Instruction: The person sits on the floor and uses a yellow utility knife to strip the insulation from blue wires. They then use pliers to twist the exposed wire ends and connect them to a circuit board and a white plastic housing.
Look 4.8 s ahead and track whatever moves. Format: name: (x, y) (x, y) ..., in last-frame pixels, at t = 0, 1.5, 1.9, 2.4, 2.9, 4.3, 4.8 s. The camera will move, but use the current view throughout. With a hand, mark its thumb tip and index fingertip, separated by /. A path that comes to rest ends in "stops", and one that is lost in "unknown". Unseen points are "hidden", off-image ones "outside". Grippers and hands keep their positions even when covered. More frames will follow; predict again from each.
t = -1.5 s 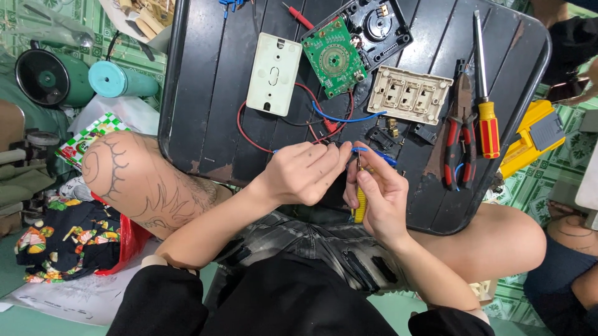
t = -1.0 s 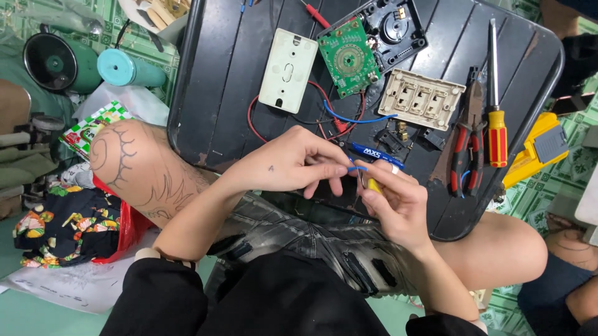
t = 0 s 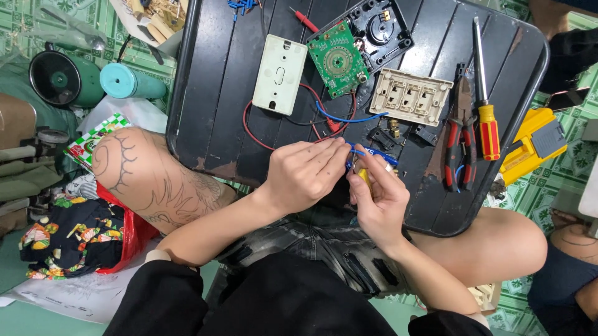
yellow utility knife: (363, 177) (373, 181) (369, 185) (364, 187) (370, 184) (363, 194) (379, 191)
short blue wire: (353, 151) (318, 193) (336, 173) (347, 160) (349, 158) (342, 161) (335, 149)
left hand: (346, 157)/(350, 147) (347, 177)/(354, 176) (345, 159)/(353, 160) (339, 163)/(343, 160) (345, 157)/(348, 158) (326, 167)/(340, 156) (322, 147)/(337, 142)
right hand: (353, 174)/(359, 146) (363, 187)/(359, 160) (360, 181)/(357, 153) (357, 182)/(356, 151) (362, 180)/(361, 149) (359, 185)/(352, 152) (373, 184)/(378, 134)

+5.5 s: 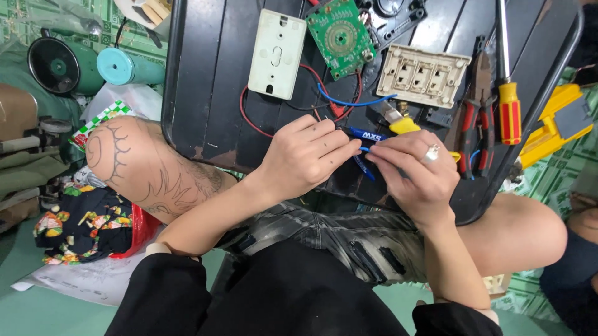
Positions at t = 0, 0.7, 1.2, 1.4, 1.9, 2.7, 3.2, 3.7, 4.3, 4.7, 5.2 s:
yellow utility knife: (412, 132) (412, 132) (412, 132) (412, 132) (412, 132) (412, 132) (412, 132) (412, 132) (422, 139) (406, 170) (378, 175)
short blue wire: (362, 148) (365, 152) (354, 173) (351, 174) (328, 150) (337, 139) (329, 142) (333, 145) (337, 111) (348, 122) (355, 133)
left hand: (354, 145)/(359, 146) (358, 151)/(362, 151) (345, 169)/(364, 170) (347, 171)/(364, 172) (356, 154)/(356, 154) (371, 147)/(367, 144) (359, 146)/(368, 140) (366, 161)/(357, 157) (333, 114)/(335, 111) (341, 125)/(343, 119) (347, 135)/(353, 128)
right hand: (369, 149)/(371, 149) (372, 147)/(368, 148) (361, 172)/(364, 169) (357, 175)/(360, 173) (368, 155)/(366, 167) (393, 148)/(377, 169) (375, 154)/(372, 155) (388, 161)/(389, 157) (408, 137)/(420, 126) (393, 161)/(405, 147) (370, 167)/(380, 128)

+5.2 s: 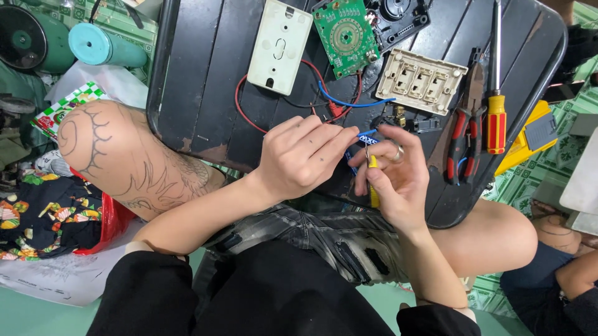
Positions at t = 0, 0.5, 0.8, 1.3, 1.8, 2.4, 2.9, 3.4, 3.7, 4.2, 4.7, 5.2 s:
yellow utility knife: (373, 177) (374, 180) (375, 180) (376, 174) (374, 175) (365, 181) (371, 181) (370, 178) (371, 177) (401, 145) (412, 139) (412, 139)
short blue wire: (361, 134) (362, 141) (361, 142) (363, 150) (366, 148) (342, 156) (318, 160) (357, 147) (357, 143) (323, 133) (331, 142) (341, 158)
left hand: (351, 136)/(359, 129) (353, 141)/(359, 136) (352, 142)/(359, 137) (356, 147)/(366, 147) (357, 146)/(365, 146) (331, 158)/(342, 168) (349, 154)/(360, 164) (347, 147)/(358, 138) (344, 142)/(358, 133) (342, 133)/(362, 133) (353, 143)/(365, 144) (362, 158)/(372, 159)
right hand: (371, 169)/(382, 130) (371, 172)/(372, 128) (373, 173)/(370, 130) (364, 182)/(371, 143) (362, 179)/(369, 146) (354, 186)/(352, 154) (368, 180)/(367, 142) (362, 179)/(367, 140) (366, 179)/(368, 132) (383, 135)/(423, 109) (376, 149)/(372, 151) (379, 166)/(374, 170)

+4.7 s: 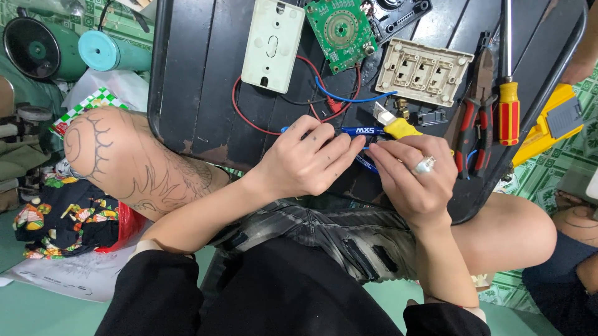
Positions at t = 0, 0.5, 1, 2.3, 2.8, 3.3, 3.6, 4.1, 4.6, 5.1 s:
short blue wire: (327, 140) (336, 157) (329, 157) (353, 175) (364, 172) (360, 182) (311, 139) (327, 128) (340, 150) (382, 147)
left hand: (349, 141)/(362, 142) (355, 157)/(366, 158) (359, 154)/(363, 158) (348, 166)/(348, 172) (365, 166)/(356, 163) (360, 174)/(351, 175) (347, 154)/(344, 149) (339, 113)/(354, 116) (334, 111)/(349, 124) (349, 143)/(349, 157)
right hand: (375, 146)/(371, 148) (376, 164)/(372, 168) (376, 160)/(374, 180) (358, 170)/(359, 192) (372, 166)/(373, 199) (364, 185)/(365, 197) (384, 161)/(392, 191) (453, 122)/(454, 113) (356, 193)/(359, 171) (416, 134)/(411, 134)

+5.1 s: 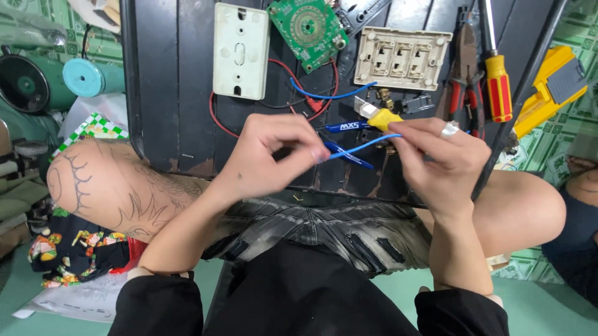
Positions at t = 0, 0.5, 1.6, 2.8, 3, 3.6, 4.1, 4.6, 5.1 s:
yellow utility knife: (385, 119) (385, 119) (361, 160) (362, 173) (360, 175) (354, 185) stops
short blue wire: (361, 147) (335, 179) (324, 134) (313, 145) (329, 147) (329, 145) (294, 185) (330, 154) (326, 161)
left hand: (324, 148)/(326, 162) (326, 164)/(328, 170) (334, 130)/(334, 126) (332, 143)/(330, 140) (320, 150)/(329, 158) (323, 156)/(326, 150) (315, 176)/(325, 199) (317, 158)/(326, 150) (313, 166)/(319, 166)
right hand: (395, 128)/(390, 128) (349, 178)/(348, 183) (355, 159)/(373, 116) (356, 163)/(352, 127) (352, 171)/(346, 135) (352, 166)/(346, 134) (356, 195)/(349, 158) (352, 180)/(346, 143) (354, 183)/(348, 146)

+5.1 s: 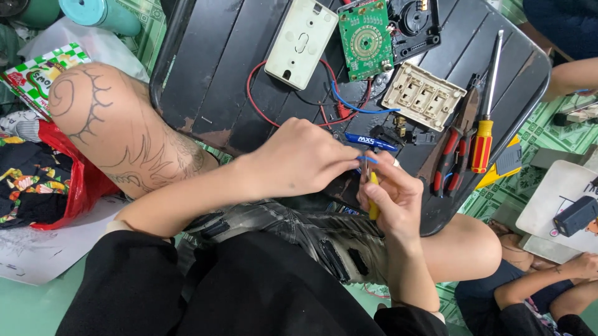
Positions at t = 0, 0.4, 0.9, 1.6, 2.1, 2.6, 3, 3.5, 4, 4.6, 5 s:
yellow utility knife: (373, 190) (369, 200) (371, 188) (364, 184) (366, 193) (369, 190) (365, 190) (373, 195) (402, 153) (407, 145) (407, 145)
short blue wire: (362, 159) (323, 189) (360, 170) (367, 146) (315, 183) (367, 158) (369, 151) (338, 168) (336, 150) (370, 156) (373, 169)
left hand: (352, 159)/(351, 161) (343, 192)/(351, 205) (355, 172)/(364, 181) (351, 144)/(362, 140) (347, 184)/(351, 195) (359, 156)/(368, 153) (347, 156)/(369, 145) (363, 154)/(369, 155) (361, 141)/(365, 149) (366, 156)/(368, 164) (379, 165)/(370, 172)
right hand: (367, 187)/(372, 153) (360, 217)/(353, 184) (363, 199)/(361, 169) (359, 173)/(373, 144) (358, 208)/(359, 176) (365, 188)/(371, 156) (365, 182)/(374, 154) (383, 189)/(380, 137) (382, 144)/(447, 118) (385, 160)/(385, 163) (373, 168)/(370, 168)

